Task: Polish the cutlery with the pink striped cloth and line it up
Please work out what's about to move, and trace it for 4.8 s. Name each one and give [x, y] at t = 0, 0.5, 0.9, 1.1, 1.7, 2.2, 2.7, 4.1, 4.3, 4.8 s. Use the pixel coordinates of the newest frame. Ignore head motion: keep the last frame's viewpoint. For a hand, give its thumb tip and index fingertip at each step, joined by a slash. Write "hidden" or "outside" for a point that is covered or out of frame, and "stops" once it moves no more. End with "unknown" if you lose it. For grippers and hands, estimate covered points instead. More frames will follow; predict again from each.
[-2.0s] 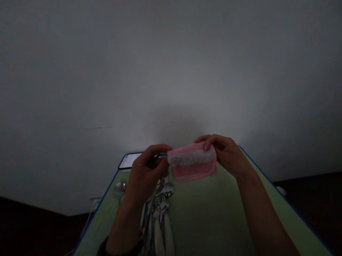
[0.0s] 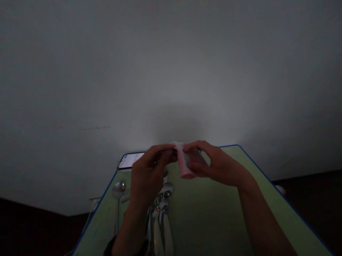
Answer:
pink striped cloth: [187, 161] [191, 168] [192, 182] [190, 178] [194, 176] [207, 179] [187, 170] [202, 157] [200, 160] [194, 170]
white-handled fork: [177, 155] [180, 161] [181, 163] [182, 164] [183, 168] [188, 169] hidden [187, 157] [186, 159] [189, 161]
left hand: [171, 153]/[173, 148] [173, 157]/[173, 157] [181, 173]/[175, 188] [182, 169]/[180, 180] [176, 164]/[178, 172] [171, 159]/[170, 175] [175, 158]/[177, 171] [171, 160]/[175, 168] [169, 161]/[169, 176] [185, 169]/[186, 179]
right hand: [190, 166]/[185, 151] [189, 170]/[187, 166] [189, 180]/[185, 177] [185, 176]/[186, 176] [191, 178]/[195, 177] [206, 180]/[203, 178] [184, 179]/[190, 172] [203, 162]/[195, 153] [201, 165]/[194, 156] [191, 175]/[194, 172]

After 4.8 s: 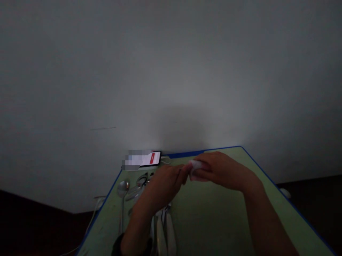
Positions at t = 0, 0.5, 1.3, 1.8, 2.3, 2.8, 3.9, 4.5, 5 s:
pink striped cloth: [197, 170] [211, 170] [201, 172] [200, 170] [195, 162] [201, 143] [193, 143] [201, 156] [197, 191]
white-handled fork: [192, 161] [195, 163] [189, 163] [187, 163] [177, 155] [181, 148] [186, 151] [187, 158] [186, 176]
left hand: [188, 169]/[188, 178] [178, 168]/[179, 153] [174, 161]/[177, 151] [171, 158]/[171, 161] [158, 148]/[159, 151] [165, 151]/[165, 155] [181, 163]/[184, 166] [178, 166]/[181, 170] [183, 164]/[178, 160]
right hand: [194, 175]/[196, 172] [206, 171]/[207, 171] [197, 175]/[197, 172] [195, 173]/[198, 171] [192, 168]/[185, 156] [206, 138]/[198, 140] [201, 135]/[193, 135] [201, 151]/[197, 148] [197, 182]/[194, 185]

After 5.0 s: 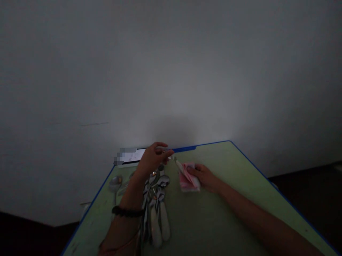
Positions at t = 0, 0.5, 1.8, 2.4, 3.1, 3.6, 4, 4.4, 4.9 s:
pink striped cloth: [189, 178] hidden hidden [189, 164] [189, 165] [189, 167] [188, 168] stops
white-handled fork: [178, 164] [187, 169] [188, 162] [189, 165] [188, 164] [190, 162] [188, 160] stops
left hand: [175, 152]/[171, 150] [177, 167]/[175, 162] [182, 176]/[184, 182] [185, 177]/[184, 186] [185, 175]/[184, 185] [183, 174]/[183, 182] [182, 173]/[182, 182] [185, 176]/[183, 185] [184, 174]/[183, 187]

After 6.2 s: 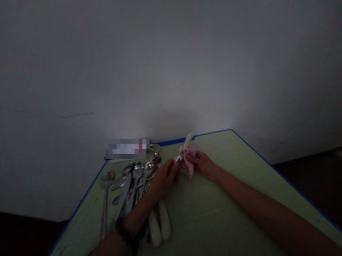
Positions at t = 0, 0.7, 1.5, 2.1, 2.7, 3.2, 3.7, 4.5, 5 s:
pink striped cloth: [187, 160] [187, 159] [188, 158] [187, 159] [188, 160] [191, 149] [190, 154] [190, 159] [188, 160]
white-handled fork: [184, 149] [185, 149] [186, 150] [185, 150] [186, 150] [188, 152] [185, 152] [178, 158] [172, 160]
left hand: [179, 164]/[179, 174] [180, 166]/[180, 172] [180, 166]/[183, 171] [179, 164]/[178, 165] [180, 167]/[182, 171] [179, 166]/[182, 157] [175, 162]/[176, 158] [171, 161]/[169, 155] [166, 157]/[169, 158]
right hand: [187, 157]/[183, 154] [188, 156]/[184, 155] [188, 155]/[184, 154] [186, 159]/[183, 155] [187, 159]/[182, 157] [198, 143]/[193, 143] [197, 144]/[191, 145] [194, 147]/[187, 145] [192, 149]/[184, 147]

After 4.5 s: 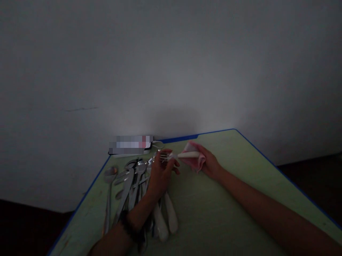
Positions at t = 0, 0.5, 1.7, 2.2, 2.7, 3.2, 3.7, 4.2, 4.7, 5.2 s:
pink striped cloth: [193, 156] [192, 158] [190, 155] [190, 154] [187, 153] [194, 151] [190, 154] [194, 152] [191, 152] [195, 149]
white-handled fork: [182, 156] [175, 158] [179, 159] [184, 160] [184, 161] [186, 163] [185, 163] [187, 162] [185, 161] [188, 160]
left hand: [174, 158]/[172, 152] [169, 154]/[172, 155] [182, 165]/[182, 173] [182, 164]/[184, 170] [186, 166]/[187, 172] [186, 166]/[187, 174] [187, 167]/[189, 174] [186, 166]/[188, 174] [185, 165]/[186, 174] [185, 164]/[188, 171]
right hand: [198, 145]/[191, 143] [196, 147]/[188, 145] [197, 154]/[188, 147] [206, 146]/[193, 147] [191, 156]/[189, 152] [197, 148]/[194, 152] [191, 152]/[189, 154] [198, 147]/[195, 155] [194, 149]/[191, 154] [205, 143]/[196, 151]

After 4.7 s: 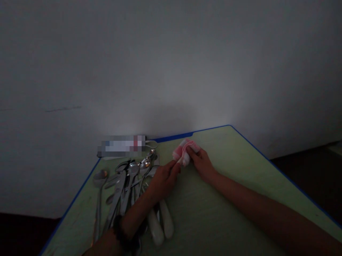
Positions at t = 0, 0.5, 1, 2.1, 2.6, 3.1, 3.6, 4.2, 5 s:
pink striped cloth: [185, 151] [190, 148] [183, 153] [187, 153] [192, 146] [192, 145] [194, 150] [195, 155] [192, 160]
white-handled fork: [180, 161] [182, 160] [180, 158] [185, 156] [188, 160] [183, 162] [178, 152] [190, 149] [219, 136]
left hand: [180, 165]/[181, 174] [180, 164]/[183, 171] [179, 165]/[183, 168] [184, 170]/[184, 172] [185, 175]/[181, 183] [181, 170]/[179, 180] [175, 162]/[176, 172] [181, 165]/[181, 166] [180, 167]/[179, 172]
right hand: [188, 148]/[186, 153] [199, 141]/[191, 149] [185, 153]/[183, 153] [186, 149]/[184, 153] [196, 141]/[194, 145] [195, 143]/[191, 146] unknown

